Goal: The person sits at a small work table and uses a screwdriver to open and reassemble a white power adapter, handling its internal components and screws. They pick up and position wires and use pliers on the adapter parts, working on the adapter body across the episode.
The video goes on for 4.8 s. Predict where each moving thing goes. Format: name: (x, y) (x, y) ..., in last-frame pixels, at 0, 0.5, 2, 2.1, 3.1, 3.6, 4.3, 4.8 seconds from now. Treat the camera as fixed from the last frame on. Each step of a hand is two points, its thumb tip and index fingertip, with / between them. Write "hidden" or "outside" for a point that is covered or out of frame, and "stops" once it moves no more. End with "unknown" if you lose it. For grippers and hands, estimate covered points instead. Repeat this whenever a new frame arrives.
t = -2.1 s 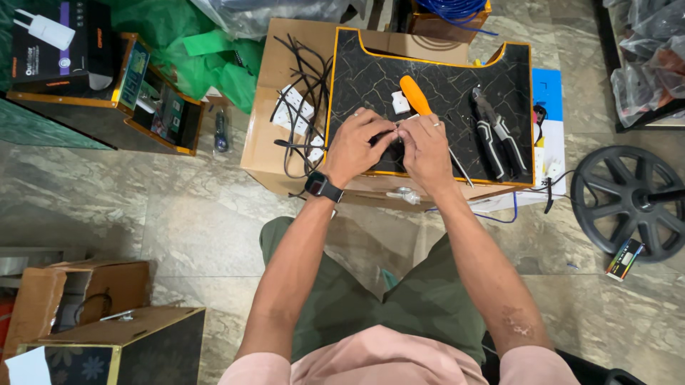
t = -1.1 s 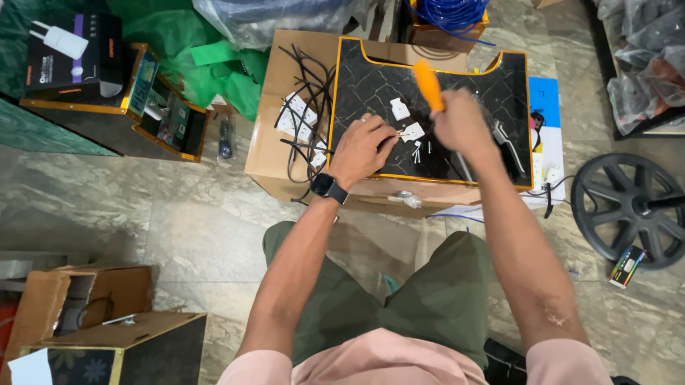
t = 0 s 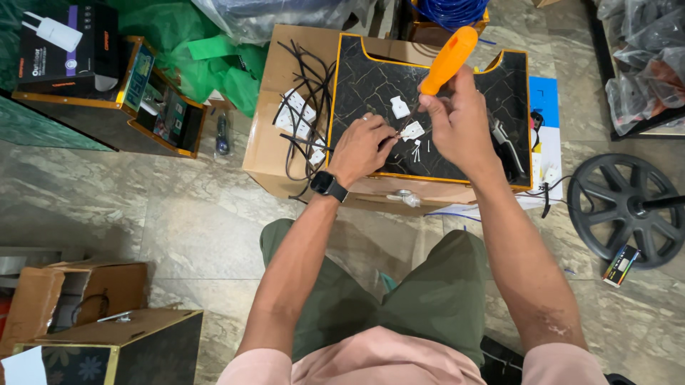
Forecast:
orange-handled screwdriver: (431, 86) (435, 87) (423, 78) (425, 78) (453, 55) (446, 111) stops
black and grey pliers: (502, 137) (502, 137) (502, 137) (502, 137) (502, 137) (502, 137) (508, 116) (429, 133)
black power cord with metal prongs: (321, 148) (321, 147) (321, 148) (322, 147) (322, 145) (381, 116) (375, 104) (378, 105)
left hand: (395, 142)/(392, 138) (395, 142)/(392, 139) (394, 144)/(392, 139) (395, 142)/(392, 138) (394, 138)/(390, 135) (388, 121)/(384, 111) (381, 107)/(389, 101) (380, 106)/(388, 98)
right hand: (426, 95)/(439, 70) (427, 98)/(442, 69) (405, 105)/(418, 102) (404, 105)/(410, 101) (422, 83)/(431, 89) (442, 129)/(453, 125) (494, 128)/(499, 129) (429, 159)/(432, 143)

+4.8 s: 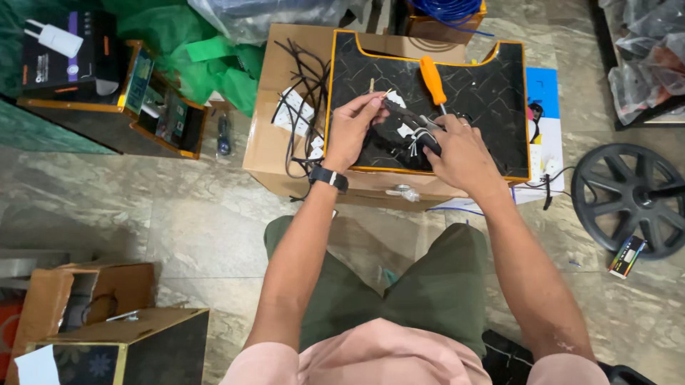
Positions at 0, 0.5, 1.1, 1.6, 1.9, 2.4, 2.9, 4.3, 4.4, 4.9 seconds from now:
left hand: (377, 101)/(385, 94) (380, 105)/(388, 97) (380, 103)/(388, 99) (381, 105)/(389, 101) (381, 105)/(390, 100) (380, 104)/(385, 96) (385, 106)/(388, 99) (382, 109)/(375, 85) (383, 109)/(376, 85) (386, 109)/(384, 95)
right hand: (428, 153)/(430, 137) (423, 153)/(430, 139) (417, 151)/(430, 145) (424, 154)/(434, 144) (419, 156)/(434, 147) (422, 153)/(433, 142) (411, 154)/(425, 146) (421, 155)/(428, 141) (419, 155)/(428, 141) (412, 153)/(423, 149)

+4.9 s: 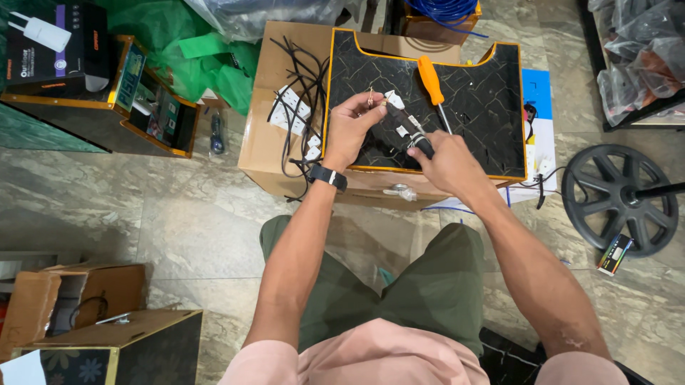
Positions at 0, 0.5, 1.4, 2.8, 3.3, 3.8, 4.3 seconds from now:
black power cord with metal prongs: (371, 104) (379, 96) (383, 100) stops
right hand: (410, 152)/(420, 148) (419, 147)/(422, 138) (421, 153)/(425, 140) (412, 145)/(432, 141) (423, 155)/(433, 143) (413, 156)/(425, 144) (412, 154)/(428, 146)

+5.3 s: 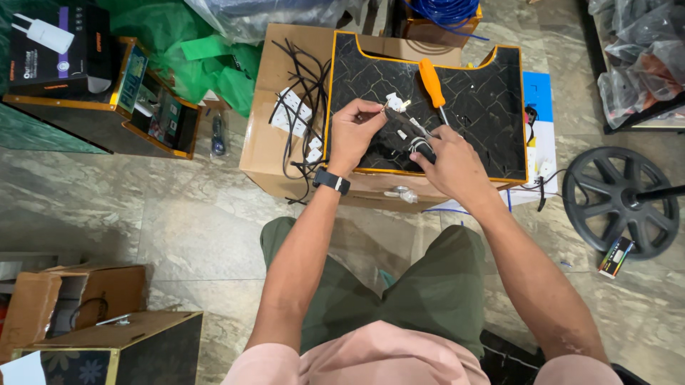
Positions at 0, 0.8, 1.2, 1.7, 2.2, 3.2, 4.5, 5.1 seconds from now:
black and grey pliers: (416, 136) (434, 134) (480, 116) stops
black power cord with metal prongs: (384, 109) (384, 109) (385, 113) (384, 120) (393, 121) (364, 108) (366, 120) (363, 118)
white plug casing half: (395, 102) (395, 102) (395, 102) (395, 102) (395, 102) (380, 130) stops
left hand: (385, 114)/(382, 110) (387, 113)/(383, 110) (383, 110)/(385, 97) (378, 106)/(383, 99) (393, 124)/(391, 120) (374, 105)/(371, 97) (374, 136)/(379, 132) (368, 129)/(362, 111)
right hand: (412, 158)/(425, 148) (424, 152)/(430, 142) (466, 139)/(481, 128) (458, 116)/(459, 115) (432, 116)/(426, 104) (396, 121)/(388, 112) (396, 133)/(389, 132) (397, 138)/(386, 136)

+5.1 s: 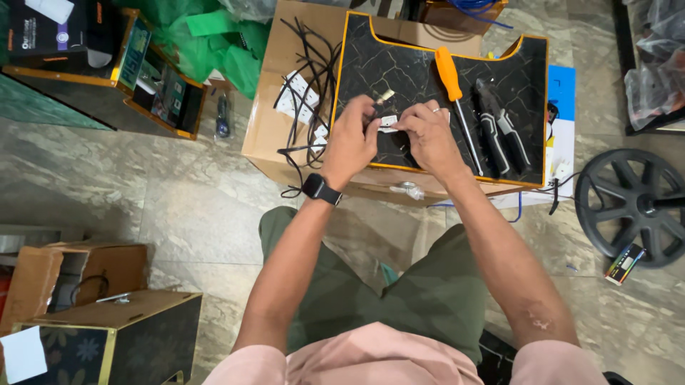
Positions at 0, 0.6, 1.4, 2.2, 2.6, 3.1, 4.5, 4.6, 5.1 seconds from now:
black power cord with metal prongs: (371, 109) (384, 122) stops
left hand: (376, 121)/(371, 102) (381, 127)/(387, 119) (382, 124)/(388, 116) (385, 121)/(391, 116) (383, 125)/(392, 118) (385, 124)/(392, 121) (380, 139)/(385, 123) (381, 138)/(387, 122) (381, 136)/(380, 130)
right hand: (406, 132)/(394, 130) (406, 127)/(400, 118) (410, 123)/(400, 116) (411, 121)/(400, 113) (411, 121)/(400, 114) (402, 122)/(401, 114) (399, 123)/(397, 119) (401, 125)/(398, 119) (459, 115)/(443, 103)

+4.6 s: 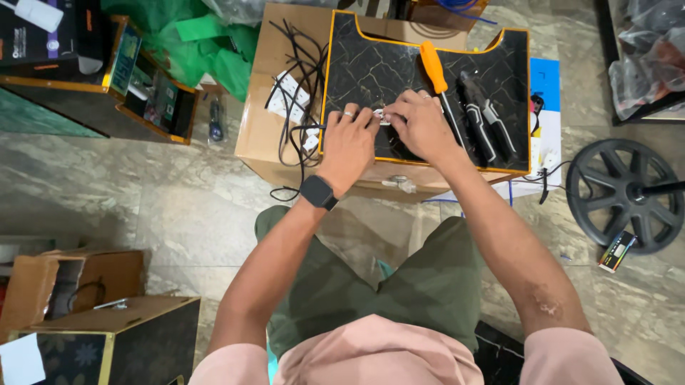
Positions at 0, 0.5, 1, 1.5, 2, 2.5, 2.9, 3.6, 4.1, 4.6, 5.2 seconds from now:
black power cord with metal prongs: (378, 115) (377, 116) (377, 116) (378, 119) (373, 117) (374, 120) (372, 121) (306, 128) (312, 129) (357, 103) (370, 108)
white plug casing half: (381, 117) (384, 116) (383, 116) (386, 120) (383, 120) (381, 123) (380, 124) (381, 124) (385, 113) (374, 97) (385, 107)
white plug casing half: hidden (430, 108) (420, 89) (387, 105) (384, 115) (381, 120) (380, 121) (381, 121) (385, 110) (374, 93) (385, 104)
left hand: (372, 133)/(377, 117) (371, 132)/(371, 126) (371, 131)/(372, 124) (371, 129)/(375, 125) (363, 135)/(376, 124) (370, 126)/(375, 122) (366, 129)/(375, 121) (374, 133)/(371, 127) (377, 109)/(377, 108) (369, 101)/(366, 89) (375, 115)/(378, 106)
right hand: (391, 119)/(387, 114) (447, 108)/(431, 97) (422, 95)/(418, 79) (395, 115)/(387, 95) (391, 128)/(384, 108) (391, 130)/(382, 117) (389, 128)/(382, 121) (390, 130)/(379, 122) (394, 112)/(384, 105) (431, 108)/(428, 104) (412, 105)/(411, 105)

